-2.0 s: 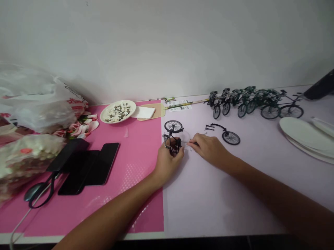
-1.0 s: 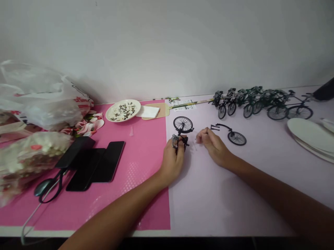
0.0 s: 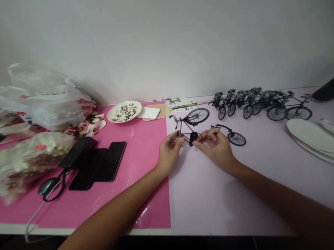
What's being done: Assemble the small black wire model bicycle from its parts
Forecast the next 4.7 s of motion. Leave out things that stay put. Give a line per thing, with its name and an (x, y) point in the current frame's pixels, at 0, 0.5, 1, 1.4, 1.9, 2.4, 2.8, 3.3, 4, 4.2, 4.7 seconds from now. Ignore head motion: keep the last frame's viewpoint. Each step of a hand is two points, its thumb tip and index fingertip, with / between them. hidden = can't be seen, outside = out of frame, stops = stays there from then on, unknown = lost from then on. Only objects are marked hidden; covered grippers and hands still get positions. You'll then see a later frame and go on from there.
partly assembled black model bicycle: (190, 127) (186, 131) (183, 132) (181, 132) (179, 130) (173, 127) (175, 129) (176, 129) (179, 130) stops
small thin screwdriver: hidden hidden hidden hidden hidden (234, 114) (217, 120) (219, 120) (212, 122) (212, 123) (210, 127)
left hand: (185, 137)/(179, 131) (194, 146)/(190, 138) (191, 141)/(187, 138) (191, 142)/(186, 137) (188, 140)/(183, 136) (182, 136)/(176, 134) (181, 138)/(176, 135) (184, 140)/(177, 139) (184, 141)/(179, 138) (184, 141)/(179, 139) (186, 142)/(179, 141)
right hand: (195, 142)/(213, 142) (192, 145)/(207, 150) (192, 148)/(204, 154) (191, 147)/(205, 153) (193, 148)/(206, 154) (215, 119)/(230, 122) (211, 127)/(219, 128) (213, 127)/(221, 127) (213, 132)/(216, 132) (211, 130)/(216, 131) (207, 138)/(215, 135)

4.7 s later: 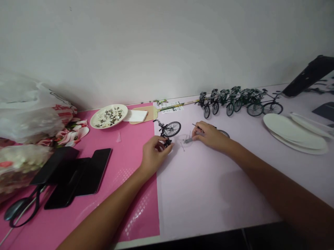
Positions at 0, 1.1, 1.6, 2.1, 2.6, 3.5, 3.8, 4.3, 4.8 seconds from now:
partly assembled black model bicycle: (167, 133) (168, 133) (168, 134) (166, 131) (167, 132) (170, 133) (173, 135) (174, 137) (176, 138)
small thin screwdriver: (197, 126) (200, 124) (204, 120) (218, 113) (225, 116) (216, 116) (193, 127) stops
right hand: (194, 138)/(202, 134) (199, 130)/(204, 131) (200, 124)/(205, 127) (212, 120)/(215, 118) (211, 125)/(225, 121) (204, 129)/(217, 123) (181, 144)/(194, 137) (179, 147)/(192, 138) (178, 146)/(185, 140)

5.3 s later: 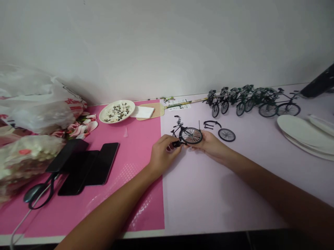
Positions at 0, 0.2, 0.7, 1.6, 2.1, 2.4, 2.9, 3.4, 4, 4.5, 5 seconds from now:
small thin screwdriver: (199, 128) (201, 126) (216, 120) (209, 121) (207, 121) (204, 124) (211, 122) (207, 124) (203, 127) stops
right hand: (185, 146)/(188, 138) (187, 139)/(198, 136) (205, 120)/(217, 120) (205, 129)/(213, 129) (205, 129)/(213, 129) (205, 129)/(209, 131) (196, 130)/(207, 131) (186, 142)/(198, 143) (185, 142)/(201, 138) stops

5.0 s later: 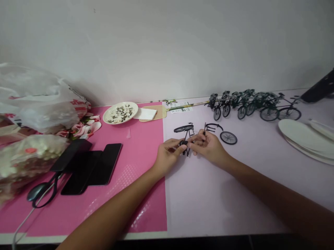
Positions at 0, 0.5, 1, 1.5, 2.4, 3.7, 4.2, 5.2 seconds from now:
small thin screwdriver: (205, 130) (204, 133) (197, 138) (196, 140) (194, 141) (194, 141) (197, 139) (206, 134)
left hand: (187, 146)/(188, 143) (187, 144)/(186, 139) (183, 142)/(183, 139) (184, 142)/(183, 138) (183, 141)/(182, 137) (183, 143)/(182, 138) (182, 141)/(181, 137) (186, 148)/(184, 136)
right hand: (188, 144)/(204, 140) (196, 137)/(203, 145) (192, 140)/(193, 141) (192, 141)/(192, 143) (192, 142)/(192, 144) (193, 142)/(197, 147) (197, 138)/(200, 147) (190, 146)/(194, 132)

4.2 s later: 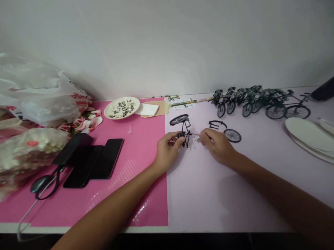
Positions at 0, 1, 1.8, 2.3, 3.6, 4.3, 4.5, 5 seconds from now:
small thin screwdriver: (200, 135) (209, 131) (213, 140) (212, 140) (200, 140) stops
left hand: (185, 137)/(183, 133) (188, 144)/(186, 133) (187, 145)/(187, 136) (189, 146)/(188, 137) (187, 145)/(184, 133) (190, 142)/(184, 133) stops
right hand: (200, 134)/(203, 144) (193, 143)/(197, 129) (192, 142)/(212, 146) (193, 142)/(211, 147) (194, 139)/(193, 139) (194, 140)/(192, 141) (193, 141)/(191, 142) (194, 142)/(188, 135)

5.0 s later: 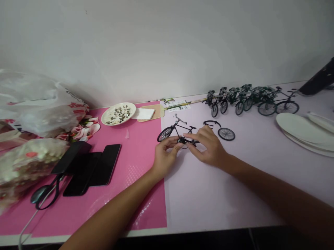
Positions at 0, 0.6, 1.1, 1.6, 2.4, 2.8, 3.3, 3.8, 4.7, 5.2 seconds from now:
small thin screwdriver: (193, 142) (201, 137) (192, 142) (189, 143) (189, 143) (188, 143) (191, 142) (189, 142) (203, 122) (205, 121)
left hand: (183, 143)/(181, 138) (182, 142)/(179, 137) (179, 142)/(179, 137) (179, 142)/(179, 137) (179, 141)/(177, 136) (178, 142)/(178, 140) (177, 141)/(177, 137) (176, 141)/(177, 138) (182, 141)/(179, 135) (189, 146)/(181, 133)
right hand: (189, 143)/(182, 137) (198, 138)/(195, 140) (191, 141)/(189, 144) (190, 141)/(189, 146) (189, 141)/(189, 145) (187, 141)/(195, 147) (189, 143)/(191, 144) (187, 143)/(191, 147) (189, 137)/(203, 133) (190, 136)/(205, 133)

